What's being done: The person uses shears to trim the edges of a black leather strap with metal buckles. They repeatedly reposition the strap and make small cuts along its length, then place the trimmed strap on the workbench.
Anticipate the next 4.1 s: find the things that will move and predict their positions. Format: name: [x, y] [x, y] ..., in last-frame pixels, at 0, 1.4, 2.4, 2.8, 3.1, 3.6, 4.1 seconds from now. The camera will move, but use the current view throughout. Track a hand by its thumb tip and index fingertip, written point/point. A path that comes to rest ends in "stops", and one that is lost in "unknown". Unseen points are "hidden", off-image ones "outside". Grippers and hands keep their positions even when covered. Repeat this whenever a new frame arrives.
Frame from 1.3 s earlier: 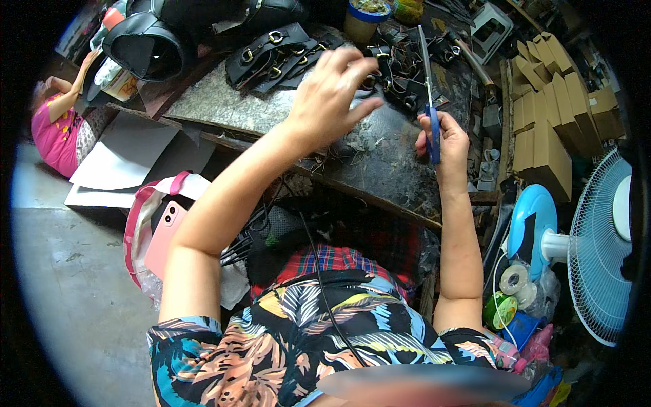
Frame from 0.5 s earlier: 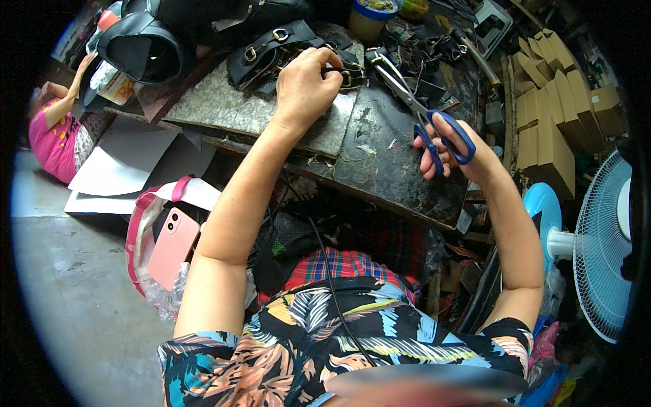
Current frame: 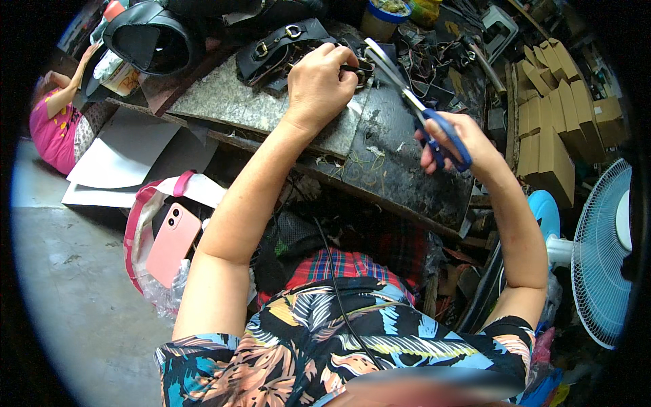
blue-handled shears: [416, 103] [399, 94] [403, 126] [430, 127] [426, 140] [410, 139] [403, 136]
black leather strap with metal buckles: [355, 71] [357, 71] [332, 95] [334, 98] [325, 102] [328, 109] [317, 113]
left hand: [347, 72]/[351, 67] [344, 67]/[347, 61] [334, 93]/[342, 81] [318, 99]/[309, 78] [305, 108]/[306, 92] [303, 121]/[310, 116] [301, 122]/[296, 102]
right hand: [418, 121]/[419, 139] [410, 89]/[401, 125] [412, 130]/[414, 159] [432, 148]/[431, 158] [425, 167]/[433, 166] [412, 164]/[437, 160] [414, 168]/[432, 157]

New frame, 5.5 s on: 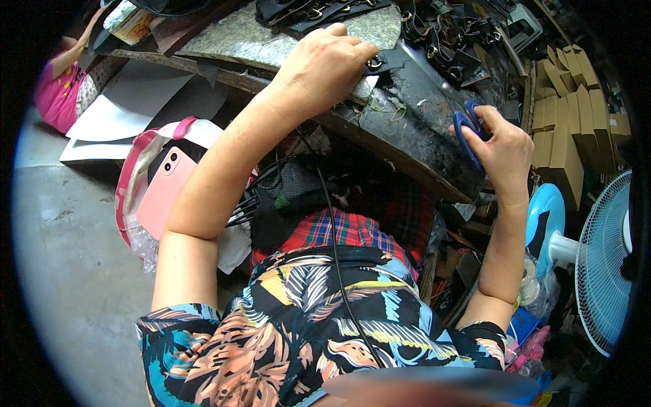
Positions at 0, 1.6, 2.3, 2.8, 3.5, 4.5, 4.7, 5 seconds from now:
blue-handled shears: [451, 98] [434, 94] [391, 98] [386, 97] [381, 80] [402, 94] [405, 94] [396, 104]
black leather strap with metal buckles: [370, 64] [368, 66] [356, 63] [356, 63] [359, 63] [339, 54] [340, 51] [342, 48]
left hand: [360, 64]/[369, 56] [366, 33]/[369, 26] [324, 76]/[317, 61] [322, 77]/[312, 69] [321, 80]/[313, 72] [310, 64]/[331, 40] [314, 68]/[336, 51] [317, 69]/[324, 61]
right hand: [459, 127]/[474, 112] [448, 125]/[469, 115] [419, 133]/[438, 115] [417, 133]/[430, 113] [413, 107]/[431, 87] [427, 131]/[444, 114] [435, 136]/[449, 113] [426, 141]/[440, 120]

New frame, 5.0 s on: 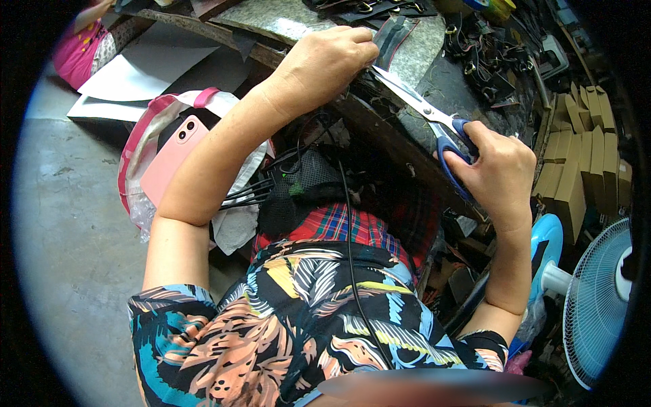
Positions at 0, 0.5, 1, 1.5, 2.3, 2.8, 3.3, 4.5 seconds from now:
blue-handled shears: [429, 112] [453, 113] [464, 111] [426, 115] [460, 104] [452, 101] [454, 93] [483, 86]
black leather strap with metal buckles: [387, 47] [392, 48] [392, 46] [393, 48] [411, 60] [408, 56] [407, 52] outside
left hand: [358, 62]/[367, 56] [378, 66]/[388, 50] [377, 66]/[386, 64] [384, 55]/[383, 48] [408, 62]/[411, 51] [406, 41]/[402, 38] [409, 41]/[398, 37] outside
right hand: [452, 153]/[469, 136] [469, 154]/[483, 136] [477, 157]/[496, 141] [444, 157]/[462, 142] [472, 140]/[489, 125] [465, 134]/[480, 122] [473, 129]/[489, 112] [477, 112]/[481, 109]

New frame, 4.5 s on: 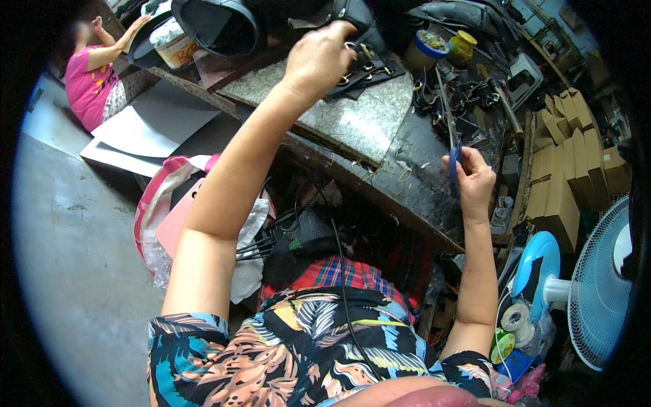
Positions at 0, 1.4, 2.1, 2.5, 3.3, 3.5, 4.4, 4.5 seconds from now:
blue-handled shears: [452, 130] [457, 133] [444, 117] [467, 122] [423, 187] [424, 177] [455, 148] [455, 149]
black leather strap with metal buckles: hidden [398, 74] [406, 73] [408, 81] [380, 137] [379, 148] [372, 125] [368, 124]
left hand: [354, 51]/[350, 31] [396, 75]/[396, 78] [411, 81]/[405, 67] [404, 88]/[403, 74] [375, 134]/[383, 111] [375, 145]/[379, 112] [374, 127]/[372, 113] [365, 111]/[372, 93]
right hand: [449, 156]/[453, 152] [449, 156]/[445, 155] [473, 128]/[424, 143] [483, 139]/[443, 144] [456, 214]/[422, 222] [463, 207]/[426, 219] [469, 180]/[437, 176] [466, 180]/[437, 176]

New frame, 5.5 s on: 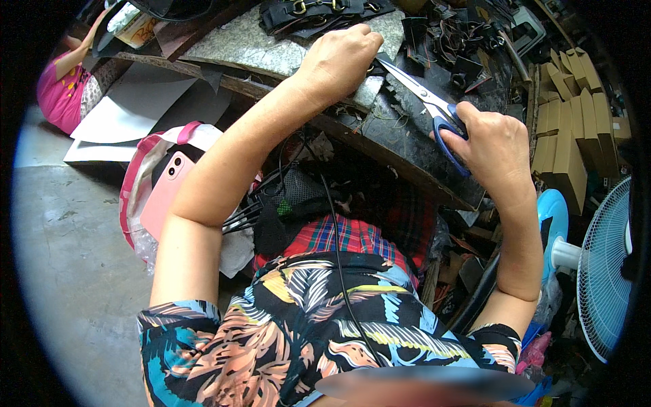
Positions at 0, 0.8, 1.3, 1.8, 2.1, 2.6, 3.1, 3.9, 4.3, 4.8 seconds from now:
blue-handled shears: [428, 98] [429, 104] [451, 100] [394, 92] [389, 86] [413, 84] [393, 103] [440, 91] [416, 102] [422, 103]
black leather strap with metal buckles: [369, 67] [368, 70] [345, 70] [356, 68] [360, 67] [354, 67] [356, 69] [366, 79] [370, 68] [376, 67]
left hand: [369, 52]/[369, 45] [374, 52]/[379, 47] [308, 52]/[310, 40] [314, 60]/[327, 40] [320, 55]/[320, 49] [330, 82]/[332, 68] [324, 65]/[315, 60] [333, 75]/[324, 64] [333, 81]/[335, 73] [350, 75]/[350, 69]
right hand: [444, 132]/[466, 120] [442, 139]/[464, 129] [460, 138]/[480, 129] [421, 126]/[436, 108] [423, 116]/[437, 90] [440, 115]/[457, 96] [425, 138]/[438, 117] [452, 127]/[464, 116] [430, 137]/[452, 122] [440, 138]/[458, 126]

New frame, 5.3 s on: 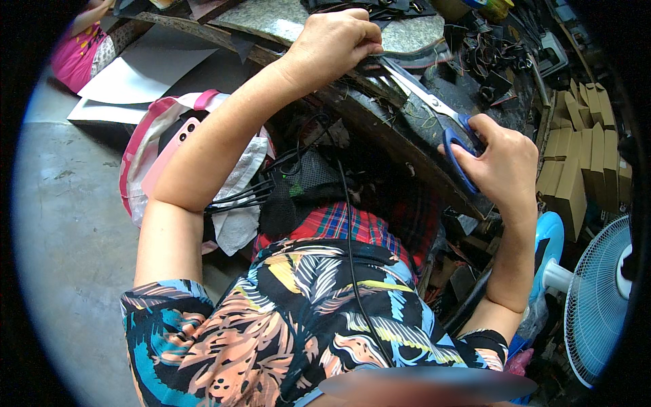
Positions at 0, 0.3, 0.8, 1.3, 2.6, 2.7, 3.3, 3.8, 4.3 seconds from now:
blue-handled shears: [435, 103] [435, 106] [427, 96] [451, 97] [447, 108] [446, 105] [446, 101] [446, 101] [427, 106]
black leather strap with metal buckles: [407, 62] [409, 61] [407, 61] [408, 64] [383, 64] [382, 62] [389, 73] [385, 87] [362, 88]
left hand: [377, 45]/[374, 39] [374, 42]/[374, 34] [364, 44]/[365, 41] [388, 66]/[388, 60] [381, 70]/[392, 49] [380, 71]/[390, 48] [386, 63]/[394, 40] [394, 57]/[396, 41] [378, 60]/[380, 54]
right hand: [453, 144]/[473, 130] [450, 145]/[472, 135] [453, 133]/[470, 118] [457, 131]/[480, 128] [442, 131]/[449, 125] [442, 131]/[449, 124] [446, 130]/[451, 123] [444, 131]/[451, 123] [435, 142]/[454, 123]

